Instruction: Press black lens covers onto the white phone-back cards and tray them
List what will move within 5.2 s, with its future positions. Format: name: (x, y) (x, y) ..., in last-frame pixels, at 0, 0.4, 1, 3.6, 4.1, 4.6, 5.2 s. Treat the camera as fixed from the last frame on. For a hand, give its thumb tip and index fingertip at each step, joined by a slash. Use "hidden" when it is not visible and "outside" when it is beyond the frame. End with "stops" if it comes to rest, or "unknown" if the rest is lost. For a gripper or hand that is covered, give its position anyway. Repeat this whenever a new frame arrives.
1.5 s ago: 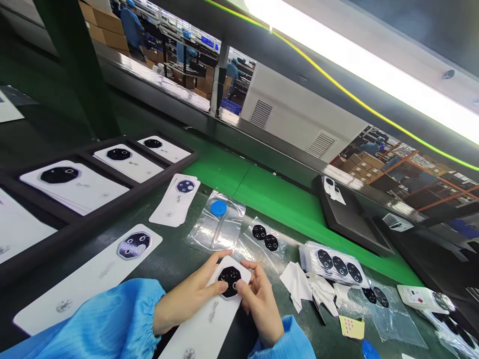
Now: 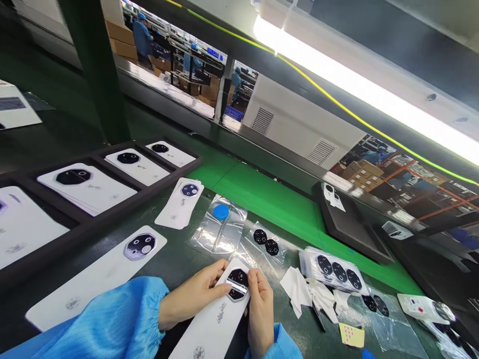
white phone-back card with black lens cover: (216, 319) (218, 315) (217, 313) (90, 188) stops
white phone-back card: (102, 276) (102, 276) (102, 276) (105, 276) hidden hidden (219, 308)
left hand: (241, 285)/(234, 282) (238, 275)/(230, 275) (233, 263)/(225, 274) (121, 255)/(155, 231) unknown
right hand: (249, 269)/(243, 281) (229, 282)/(233, 268) (240, 272)/(233, 264) (239, 276)/(232, 272) (270, 257)/(274, 247) (270, 246)/(273, 242) (269, 255)/(270, 242)

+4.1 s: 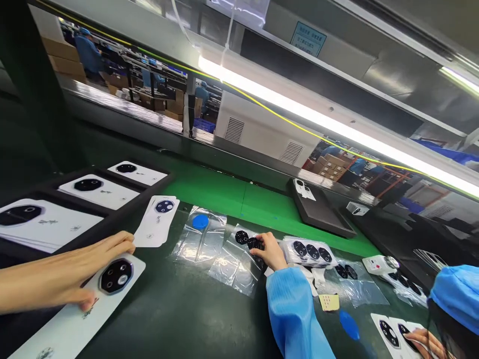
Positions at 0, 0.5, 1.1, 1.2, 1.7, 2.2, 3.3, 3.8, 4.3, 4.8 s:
white phone-back card: hidden hidden (202, 303) (202, 302) (196, 289) (194, 287) (196, 291) stops
black octagonal lens cover: (255, 244) (254, 244) (253, 244) (252, 243) (253, 242) (235, 254) (230, 262) stops
right hand: (252, 251)/(253, 242) (250, 242)/(253, 238) (250, 250)/(250, 238) (250, 250)/(250, 238) (250, 243)/(254, 236) (236, 260)/(239, 244) (232, 270)/(232, 250) stops

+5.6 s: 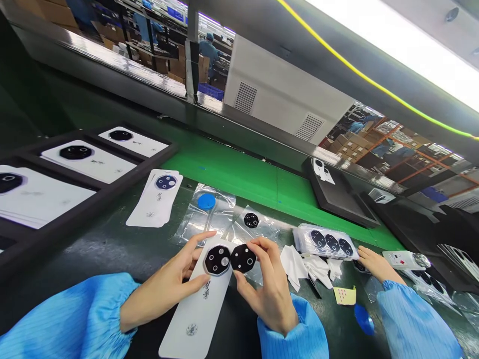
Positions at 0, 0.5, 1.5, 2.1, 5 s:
white phone-back card: (204, 294) (204, 294) (205, 296) (205, 300) (214, 326)

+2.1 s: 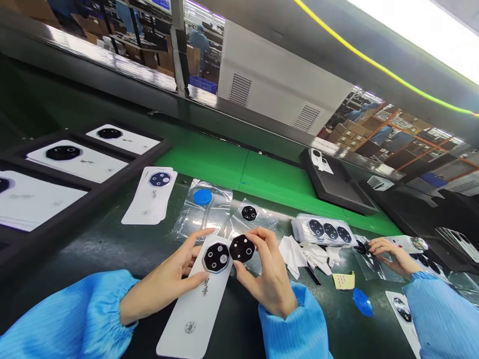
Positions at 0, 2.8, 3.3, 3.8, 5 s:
white phone-back card: (202, 291) (212, 315) (212, 315) (220, 306) (219, 304)
right hand: (240, 256)/(243, 236) (246, 257)/(249, 236) (250, 259)/(252, 238) (252, 259)/(253, 236) (254, 259)/(253, 234)

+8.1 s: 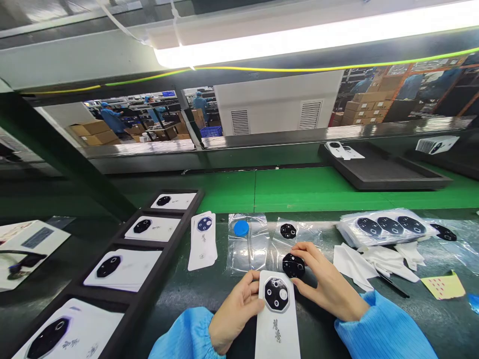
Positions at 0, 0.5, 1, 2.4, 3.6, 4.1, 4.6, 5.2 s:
white phone-back card: (277, 329) (277, 329) (277, 328) (276, 326) (278, 327) (277, 327) (269, 327) (263, 332)
black octagonal lens cover: (293, 265) (293, 266) (293, 265) (277, 293) (277, 294) (276, 293) (274, 293) (269, 297)
left hand: (274, 299)/(270, 283) (274, 301)/(270, 283) (272, 302)/(269, 283) (274, 306)/(269, 283) (276, 304)/(270, 285) (277, 302)/(271, 282) (268, 288)/(271, 279) (262, 286)/(265, 284)
right hand: (296, 273)/(289, 256) (296, 273)/(288, 256) (297, 273)/(289, 256) (287, 305)/(270, 283) (288, 305)/(271, 286) (286, 303)/(271, 286) (274, 303)/(271, 288) (260, 312)/(266, 290)

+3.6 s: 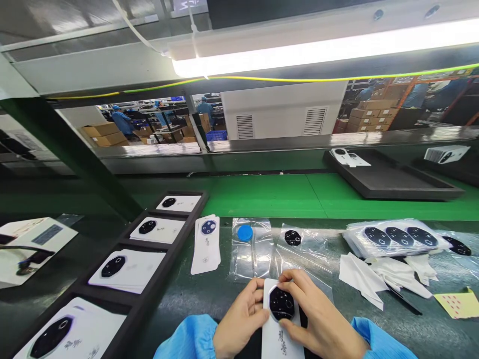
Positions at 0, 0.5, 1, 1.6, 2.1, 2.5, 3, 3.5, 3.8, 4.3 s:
white phone-back card: (283, 339) (282, 339) (273, 339) (267, 344) (264, 342) (262, 339) (264, 338) (266, 341) (266, 339) (274, 341)
black octagonal lens cover: (281, 303) (281, 303) (279, 303) (274, 306) (271, 305) (270, 302) (270, 302) (272, 304) (271, 303) (275, 309)
left hand: (281, 314)/(275, 293) (282, 312)/(275, 291) (273, 297)/(275, 287) (266, 295)/(269, 293) (269, 288)/(267, 292) (265, 282)/(265, 291) (279, 311)/(264, 276) (278, 309)/(263, 270) (279, 311)/(257, 262) (274, 301)/(267, 279)
right hand: (293, 316)/(276, 295) (291, 314)/(276, 295) (278, 313)/(275, 297) (264, 322)/(271, 299) (277, 293)/(275, 281) (276, 285)/(275, 288) (278, 286)/(277, 288) (281, 283)/(279, 283) (275, 301)/(280, 304) (279, 290)/(287, 306)

